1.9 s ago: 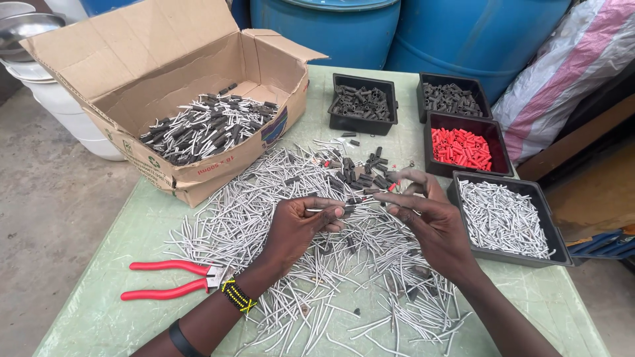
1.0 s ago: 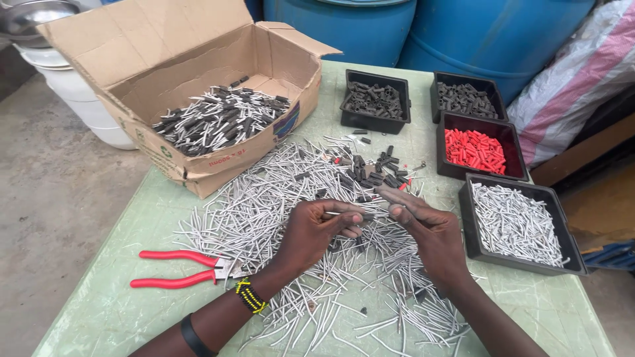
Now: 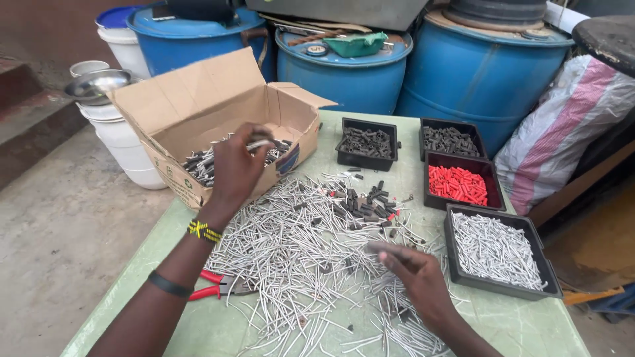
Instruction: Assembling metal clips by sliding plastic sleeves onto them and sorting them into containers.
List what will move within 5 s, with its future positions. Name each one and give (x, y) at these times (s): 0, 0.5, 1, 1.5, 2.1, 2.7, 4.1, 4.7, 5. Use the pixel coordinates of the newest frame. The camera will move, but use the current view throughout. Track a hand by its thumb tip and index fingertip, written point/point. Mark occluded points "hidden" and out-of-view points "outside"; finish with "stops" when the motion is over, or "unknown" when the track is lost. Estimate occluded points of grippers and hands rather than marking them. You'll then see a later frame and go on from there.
handful of black plastic sleeves: hidden hidden hidden hidden (360, 168) (363, 202) stops
left hand: (270, 145)/(271, 135) (334, 162)/(343, 161) (367, 153)/(355, 148) (377, 156)/(365, 137) (373, 166)/(380, 175) (372, 152)/(366, 143) (399, 142)/(390, 144) (329, 169)/(324, 175) (308, 230)/(299, 204)
right hand: (381, 257)/(370, 246) (356, 295)/(343, 283) (338, 317)/(327, 292) (327, 321)/(323, 297) (330, 313)/(320, 293) (326, 311)/(316, 292) (342, 311)/(335, 296) (348, 296)/(333, 270) (359, 282)/(347, 262)

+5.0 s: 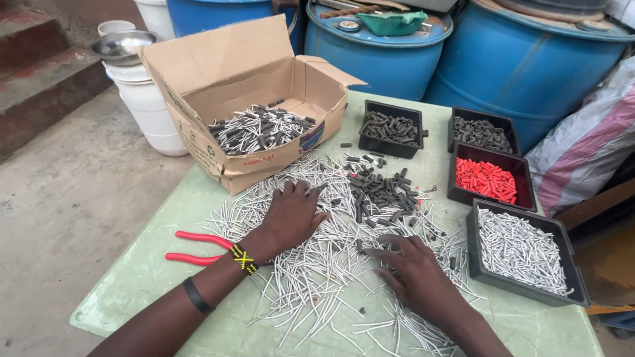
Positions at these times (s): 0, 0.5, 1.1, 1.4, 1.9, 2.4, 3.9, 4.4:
black plastic sleeve: hidden hidden hidden hidden hidden (358, 213) hidden (374, 245)
metal wire clip: hidden hidden hidden hidden (393, 237) (391, 238) (380, 251) (388, 257)
left hand: (328, 214)/(320, 187) (336, 205)/(339, 204) (352, 205)/(370, 208) (349, 209)/(364, 204) (345, 211)/(357, 207) (356, 220)/(358, 215) (365, 253)/(376, 241) (364, 255)/(375, 251)
right hand: (377, 272)/(366, 251) (402, 252)/(393, 242) (384, 263)/(378, 233) (379, 265)/(374, 243) (399, 245)/(394, 232) (393, 246)/(391, 237) (385, 260)/(376, 252) (376, 268)/(379, 231)

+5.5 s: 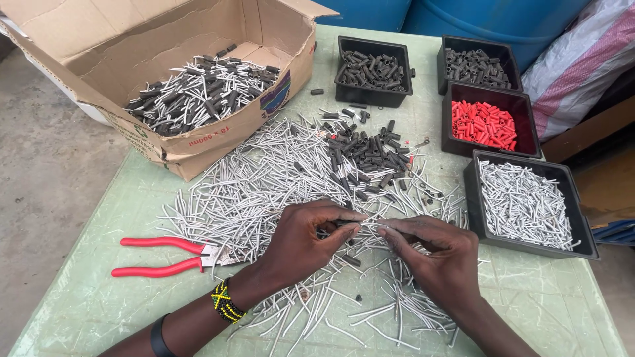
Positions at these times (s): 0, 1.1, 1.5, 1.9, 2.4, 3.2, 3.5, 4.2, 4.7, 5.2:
black plastic sleeve: (349, 223) (358, 233) (368, 232) (246, 42) hidden hidden hidden hidden hidden hidden
metal wire clip: (371, 224) (374, 232) (378, 235) (261, 40) hidden hidden hidden hidden hidden hidden
black plastic sleeve: hidden hidden hidden hidden hidden (361, 194) (362, 197) (379, 209) (379, 213) (382, 218)
metal wire clip: hidden hidden hidden hidden hidden (388, 214) (403, 206) (402, 210) (398, 215) (398, 219)
left hand: (359, 227)/(369, 216) (368, 242)/(365, 231) (355, 239)/(373, 221) (219, 65)/(246, 42) (332, 184)/(361, 185) (327, 196)/(357, 189) (330, 207)/(363, 188) (353, 213)/(380, 198) (373, 224)/(379, 202) (372, 227)/(385, 209)
right hand: (382, 235)/(383, 225) (375, 245)/(374, 236) (377, 244)/(378, 232) (392, 235)/(386, 223) (376, 249)/(369, 229) (401, 227)/(394, 217) (409, 222)/(408, 206) (412, 220)/(412, 207) (403, 227)/(402, 213) (400, 230)/(400, 219)

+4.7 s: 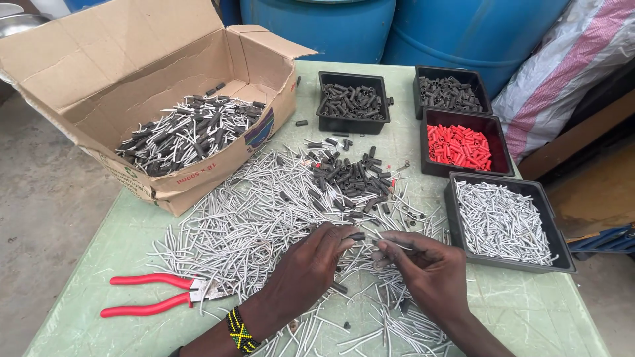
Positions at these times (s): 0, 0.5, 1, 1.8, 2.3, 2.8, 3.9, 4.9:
black plastic sleeve: (356, 236) (359, 240) (367, 245) (359, 247) (350, 236) (353, 240) (343, 230) (347, 242)
metal wire clip: (376, 236) (377, 240) (374, 240) (363, 245) (325, 233) stops
left hand: (350, 246)/(355, 226) (350, 249)/(362, 231) (357, 255)/(360, 241) (352, 249)/(361, 241) (345, 236)/(351, 231) (348, 238)/(356, 237) (343, 236)/(348, 224) (346, 244)/(351, 236)
right hand: (381, 248)/(380, 234) (379, 250)/(379, 239) (377, 251)/(373, 239) (375, 244)/(362, 234) (375, 249)/(382, 235) (375, 248)/(380, 241) (374, 247)/(374, 216) (368, 255)/(362, 253)

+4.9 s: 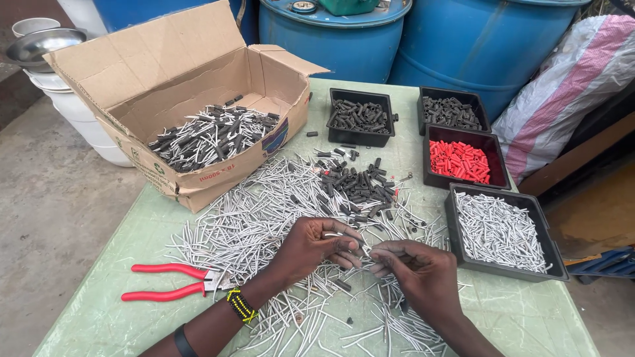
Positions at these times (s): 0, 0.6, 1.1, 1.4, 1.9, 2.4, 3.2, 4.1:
black plastic sleeve: (357, 242) (356, 238) (265, 147) hidden hidden hidden hidden hidden
metal wire clip: (334, 234) (341, 234) (274, 151) hidden hidden hidden hidden hidden
metal wire clip: hidden hidden hidden hidden hidden hidden (358, 247) (370, 231)
left hand: (356, 243)/(361, 237) (363, 243)/(366, 237) (275, 153)/(276, 143) (235, 154)/(249, 126) (306, 230)/(302, 227) (310, 222)/(312, 217) (338, 176)/(352, 172) (335, 202)/(351, 191)
right hand: (377, 254)/(372, 252) (377, 255)/(372, 245) (366, 261)/(358, 246) (353, 278)/(349, 246) (343, 295)/(333, 278) (352, 267)/(351, 241) (361, 262)/(361, 264) (379, 246)/(373, 237)

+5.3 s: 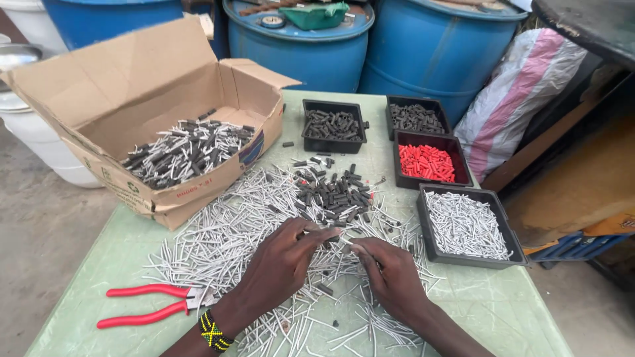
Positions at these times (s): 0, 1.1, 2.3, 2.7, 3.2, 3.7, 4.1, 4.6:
black plastic sleeve: (333, 238) (328, 254) (310, 232) (305, 232) (320, 238) (329, 243) (330, 242) (331, 250)
metal wire clip: (347, 241) (340, 255) (289, 229) (282, 229) (298, 234) (342, 245) (344, 242) (315, 250)
left hand: (311, 244)/(337, 226) (316, 252)/(333, 247) (305, 233)/(313, 228) (301, 232)/(309, 228) (313, 236)/(326, 234) (322, 241)/(334, 240) (321, 241)/(334, 239) (331, 257)/(337, 245)
right hand: (357, 253)/(352, 244) (342, 260)/(335, 278) (352, 253)/(349, 231) (347, 259)/(343, 252) (356, 248)/(350, 232) (356, 254)/(354, 241) (354, 251)/(361, 230) (362, 246)/(355, 226)

